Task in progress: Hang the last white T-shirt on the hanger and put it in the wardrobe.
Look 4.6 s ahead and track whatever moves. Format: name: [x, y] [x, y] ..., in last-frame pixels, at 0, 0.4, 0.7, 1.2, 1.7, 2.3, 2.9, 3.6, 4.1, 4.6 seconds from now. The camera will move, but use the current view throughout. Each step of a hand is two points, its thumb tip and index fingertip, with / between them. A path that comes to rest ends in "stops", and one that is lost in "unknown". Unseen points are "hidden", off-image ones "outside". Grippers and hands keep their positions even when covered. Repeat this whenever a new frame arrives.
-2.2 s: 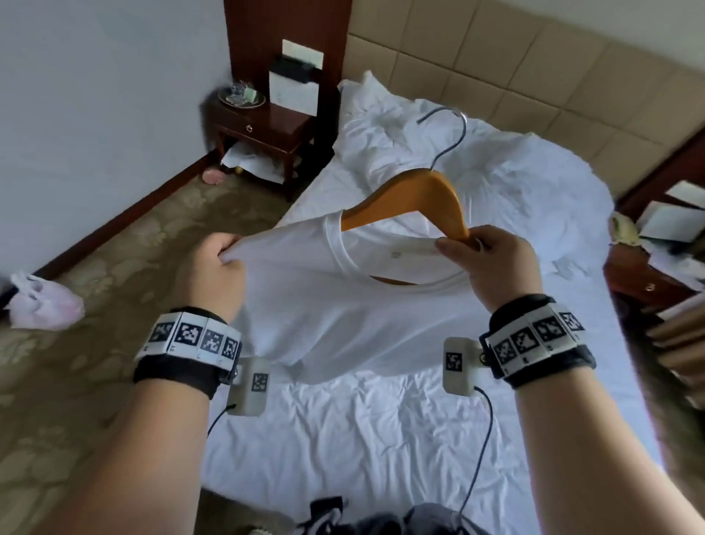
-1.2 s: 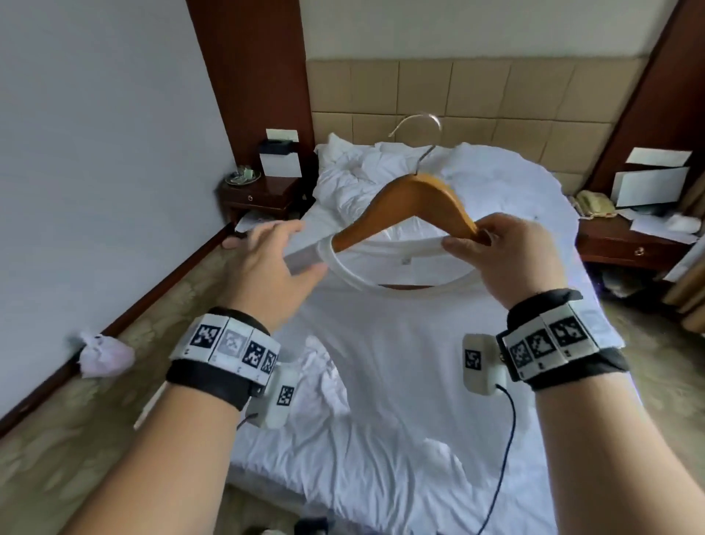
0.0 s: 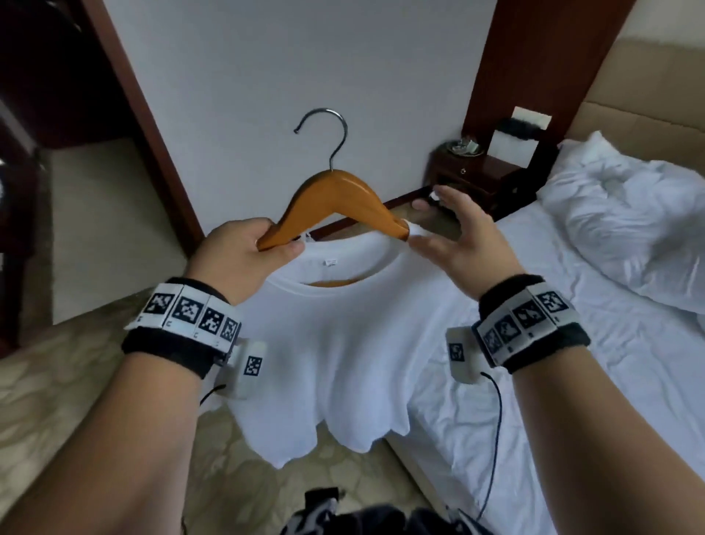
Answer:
white T-shirt: [336, 347] [182, 290] [158, 230] [157, 181] [92, 195] outside outside outside outside outside
wooden hanger with metal hook: [334, 194] [215, 138] [172, 81] [121, 52] [50, 84] outside outside outside outside outside
left hand: [303, 243]/[293, 255] [58, 215]/[77, 239] [60, 261]/[64, 256] [74, 211]/[76, 218] outside/[13, 268] outside outside outside outside outside
right hand: [408, 235]/[430, 194] [239, 178]/[266, 190] [193, 128]/[219, 144] [151, 83]/[171, 94] [86, 107]/[102, 111] outside [2, 85]/[9, 94] outside outside/[0, 67] [2, 51]/[14, 57]

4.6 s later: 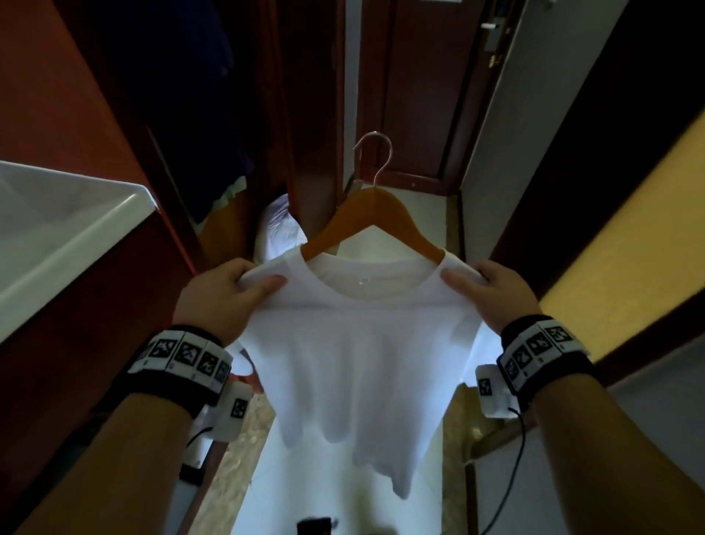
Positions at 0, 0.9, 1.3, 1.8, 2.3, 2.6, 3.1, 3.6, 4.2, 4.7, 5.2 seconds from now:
white T-shirt: [363, 359] [348, 163] [335, 129] [288, 108] [258, 78] [241, 45] [225, 15] [211, 15] [208, 26] [209, 34] [205, 40]
wooden hanger with metal hook: [373, 206] [349, 71] [317, 46] [258, 26] outside outside outside outside outside outside outside
left hand: [279, 277]/[262, 286] [300, 120]/[289, 136] [280, 93]/[269, 111] [233, 72]/[224, 95] [186, 32]/[183, 54] outside/[171, 9] outside outside outside/[141, 4] outside/[138, 13] outside
right hand: [442, 273]/[458, 286] [407, 109]/[418, 122] [363, 75]/[375, 90] [304, 54]/[316, 68] [253, 9]/[266, 27] outside outside outside outside outside outside

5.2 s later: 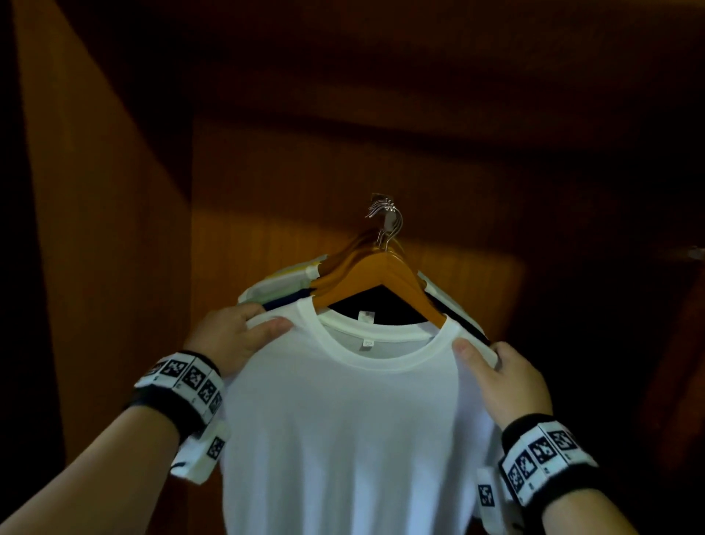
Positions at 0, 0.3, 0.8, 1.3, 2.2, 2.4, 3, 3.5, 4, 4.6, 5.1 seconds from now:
white T-shirt: [358, 425] [345, 431] [346, 436] [338, 440] [332, 451] [338, 438] [360, 421] [349, 419] [333, 432] [337, 454] [340, 454]
left hand: [287, 318]/[276, 324] [283, 313]/[271, 315] [279, 314]/[275, 313] [276, 302]/[284, 299] [173, 401]/[177, 411] [155, 391]/[156, 421] [144, 477]/[154, 480] [222, 487]/[224, 486] [185, 454]/[182, 459] [275, 294]/[279, 290] [283, 294]/[290, 286]
right hand: [461, 344]/[477, 361] [456, 346]/[471, 368] [466, 351]/[477, 362] [443, 328]/[443, 317] [296, 363]/[303, 343] [300, 359]/[311, 345] [448, 443]/[448, 437] [452, 506]/[454, 512] [481, 520]/[484, 513] [470, 343]/[466, 333] [485, 356]/[484, 361]

